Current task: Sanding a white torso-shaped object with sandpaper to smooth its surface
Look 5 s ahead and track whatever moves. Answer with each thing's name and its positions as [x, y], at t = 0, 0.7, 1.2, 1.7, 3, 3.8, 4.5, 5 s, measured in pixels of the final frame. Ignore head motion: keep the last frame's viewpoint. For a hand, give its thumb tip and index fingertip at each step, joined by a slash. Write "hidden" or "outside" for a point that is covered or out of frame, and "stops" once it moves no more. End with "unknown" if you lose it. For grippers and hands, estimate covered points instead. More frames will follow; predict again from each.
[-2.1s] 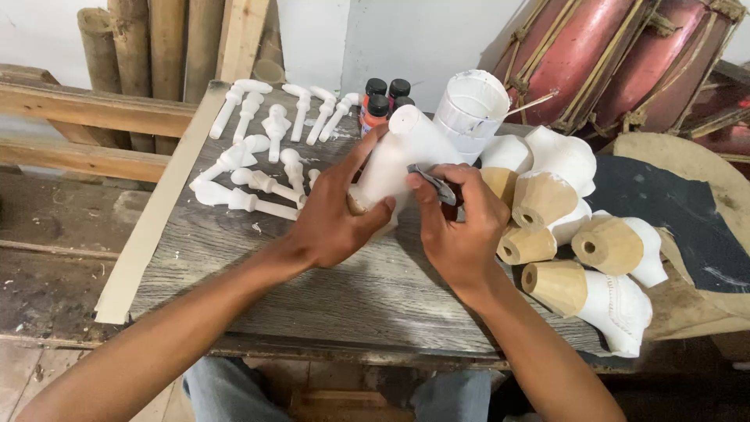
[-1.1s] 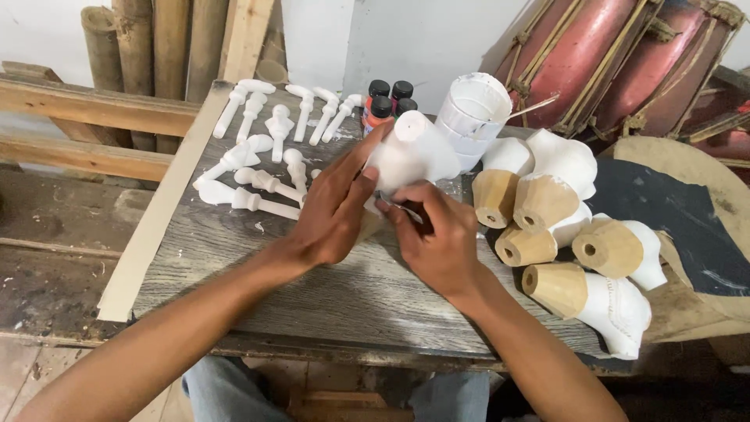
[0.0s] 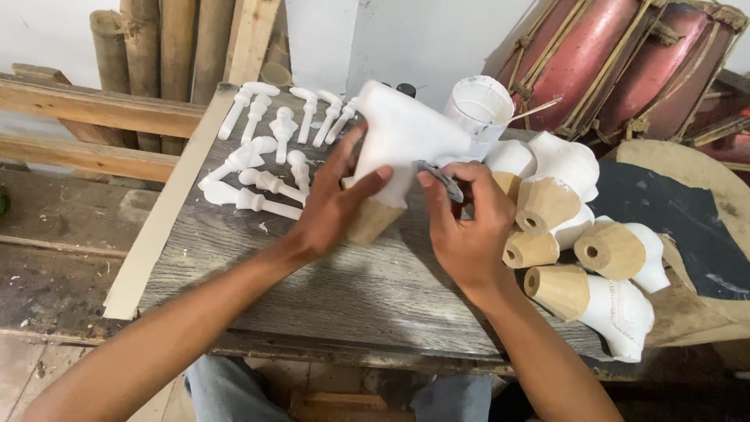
white wooden puppet torso: [393, 156] [385, 153] [379, 166] [368, 165] [378, 167] [379, 169] [373, 174] [378, 181]
small folded gray sandpaper: [443, 182] [430, 182] [426, 181] [396, 197] [430, 180] [427, 188] [400, 198] [416, 193]
left hand: [397, 171]/[369, 120] [420, 182]/[382, 140] [426, 201]/[392, 151] [375, 127]/[380, 131] [410, 164]/[382, 179] [410, 162]/[397, 161] [389, 148]/[390, 159] [396, 146]/[389, 162]
right hand: [425, 170]/[447, 175] [418, 173]/[422, 175] [419, 175]/[421, 177] [406, 192]/[394, 190] [422, 177]/[429, 180] [425, 180]/[420, 181] [409, 196]/[399, 192] [427, 186]/[413, 186]

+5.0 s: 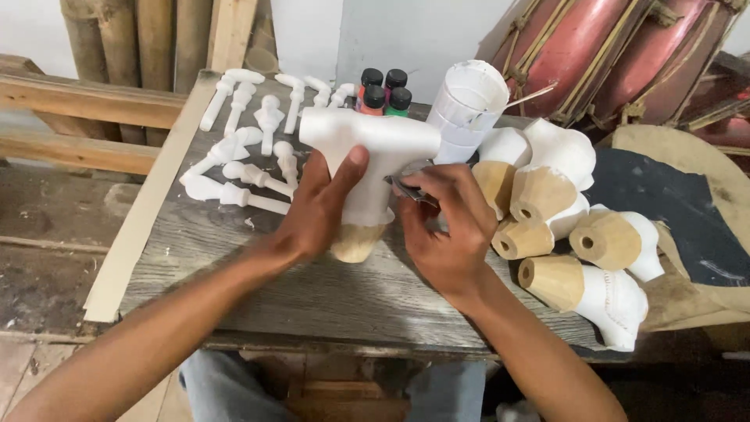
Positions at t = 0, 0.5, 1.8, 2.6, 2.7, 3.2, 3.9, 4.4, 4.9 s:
white wooden puppet torso: [366, 173] [364, 174] [357, 170] [357, 169] [364, 178] [367, 183] [373, 188] [355, 169] [370, 179]
small folded gray sandpaper: [407, 186] [401, 189] [379, 205] [380, 203] [396, 198] [399, 193] [419, 189] [375, 205] [398, 200]
left hand: [383, 137]/[378, 153] [383, 136]/[382, 156] [357, 126]/[372, 151] [369, 133]/[369, 160] [377, 135]/[375, 163] [379, 132]/[376, 154] [389, 137]/[389, 163] [362, 120]/[364, 146] [384, 144]/[383, 161]
right hand: [418, 178]/[403, 179] [405, 182]/[397, 182] [398, 194]/[379, 199] [397, 200]/[384, 201] [407, 190]/[396, 190] [418, 182]/[397, 183] [435, 180]/[415, 180] [394, 199]/[378, 203] [410, 191]/[395, 195]

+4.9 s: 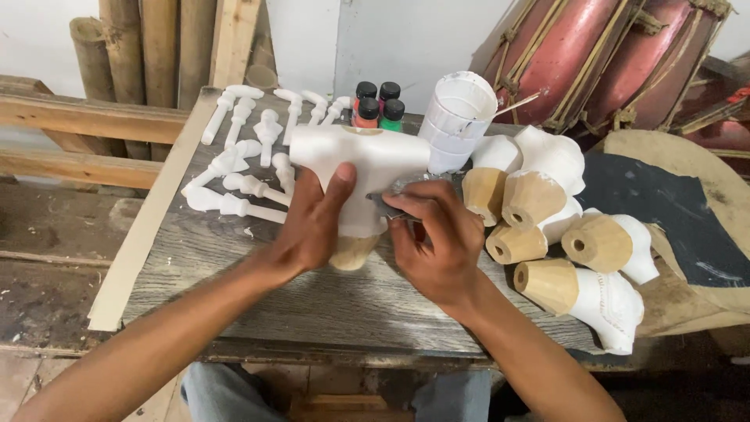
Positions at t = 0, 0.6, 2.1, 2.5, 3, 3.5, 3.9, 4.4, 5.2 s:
small folded gray sandpaper: [386, 205] [425, 185] [411, 193] [394, 194] [372, 205] [414, 195] [372, 211] [385, 199] [413, 187]
left hand: [368, 151]/[371, 168] [351, 148]/[374, 162] [349, 150]/[382, 159] [367, 141]/[374, 159] [352, 129]/[356, 149] [376, 154]/[373, 176] [365, 131]/[365, 158] [374, 137]/[372, 165] [377, 142]/[373, 174]
right hand: [397, 196]/[382, 199] [433, 170]/[426, 179] [431, 180]/[412, 180] [414, 187]/[394, 186] [394, 197]/[376, 200] [426, 182]/[413, 182] [393, 200]/[371, 202] [395, 194]/[384, 193] [421, 173]/[420, 186]

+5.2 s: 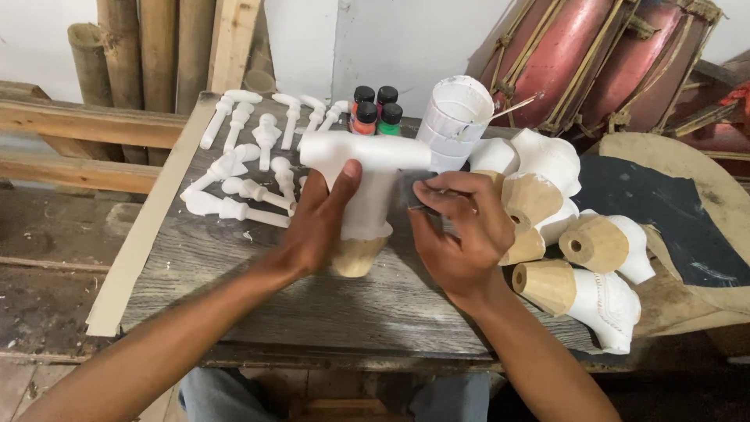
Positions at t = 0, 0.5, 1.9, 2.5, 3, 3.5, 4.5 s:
white wooden puppet torso: [363, 193] [352, 189] [347, 184] [345, 184] [359, 197] [353, 189] [350, 189]
small folded gray sandpaper: [414, 192] [389, 185] [372, 201] [363, 209] [390, 189] [374, 198] [371, 198]
left hand: [379, 148]/[373, 179] [358, 146]/[359, 170] [348, 136]/[355, 154] [353, 130]/[359, 158] [364, 141]/[363, 173] [365, 130]/[364, 167] [358, 139]/[360, 176]
right hand: [421, 178]/[421, 190] [409, 190]/[388, 192] [386, 198]/[367, 197] [374, 217]/[366, 218] [418, 194]/[387, 190] [395, 204]/[376, 202] [395, 204]/[373, 203]

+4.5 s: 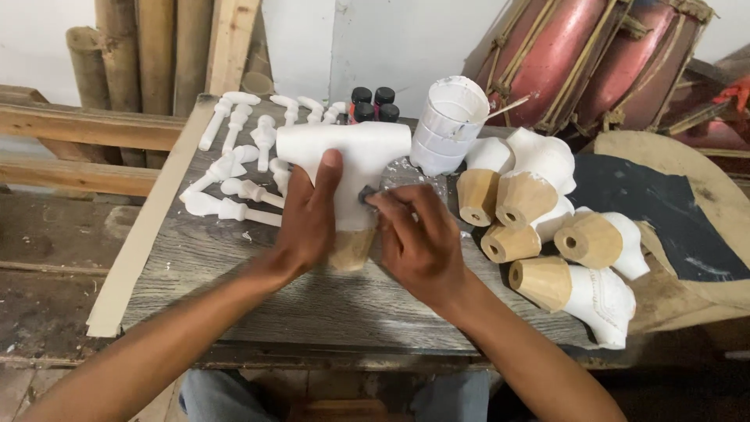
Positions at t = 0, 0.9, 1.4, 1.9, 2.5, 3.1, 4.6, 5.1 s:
white wooden puppet torso: [347, 185] [344, 181] [367, 199] [352, 190] [366, 201] [341, 174] [349, 186] [350, 186]
small folded gray sandpaper: [368, 195] [360, 205] [418, 177] [367, 199] [410, 175] [375, 193] [389, 201] [413, 195]
left hand: [354, 136]/[356, 173] [347, 126]/[354, 160] [380, 160]/[371, 194] [360, 136]/[372, 176] [374, 154]/[375, 187] [333, 119]/[355, 154] [351, 118]/[361, 151] [345, 115]/[361, 152]
right hand: [391, 200]/[370, 200] [382, 206]/[361, 210] [420, 180]/[414, 175] [388, 196]/[367, 202] [421, 181]/[409, 175] [395, 194]/[373, 198] [397, 199]/[387, 196] [412, 194]/[416, 192]

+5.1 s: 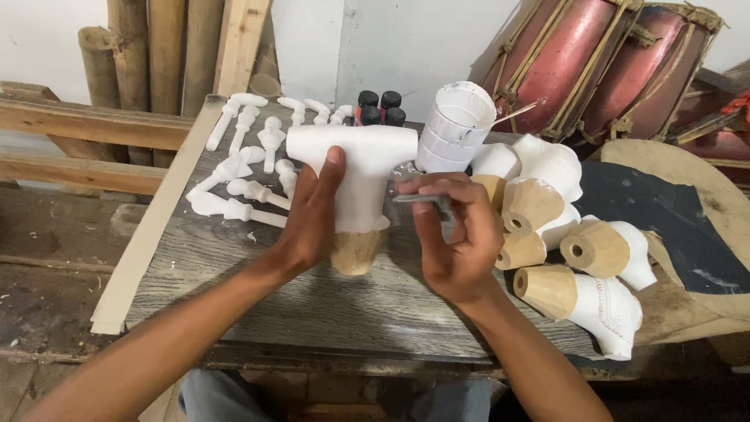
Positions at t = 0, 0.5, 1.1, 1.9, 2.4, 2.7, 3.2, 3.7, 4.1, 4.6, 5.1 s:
white wooden puppet torso: [355, 189] [353, 189] [371, 209] [376, 211] [376, 208] [374, 207] [378, 209] stops
small folded gray sandpaper: [418, 199] [404, 205] [423, 207] [418, 207] [438, 201] [414, 209] [437, 197] [440, 199] [408, 208] [445, 188] [435, 197]
left hand: [352, 119]/[367, 155] [354, 124]/[371, 153] [370, 155]/[391, 182] [370, 161]/[395, 191] [379, 163]/[389, 194] [372, 165]/[384, 193] [381, 162]/[385, 193] [389, 173]/[398, 201] [379, 163]/[389, 194] [383, 170]/[393, 195] [382, 160]/[392, 190]
right hand: [417, 198]/[421, 197] [383, 205]/[397, 213] [401, 195]/[423, 213] [417, 196]/[417, 209] [426, 183]/[442, 213] [400, 196]/[410, 214] [414, 185]/[446, 202] [429, 193]/[452, 222] [384, 196]/[424, 220] [430, 178]/[448, 200] [419, 189]/[442, 213]

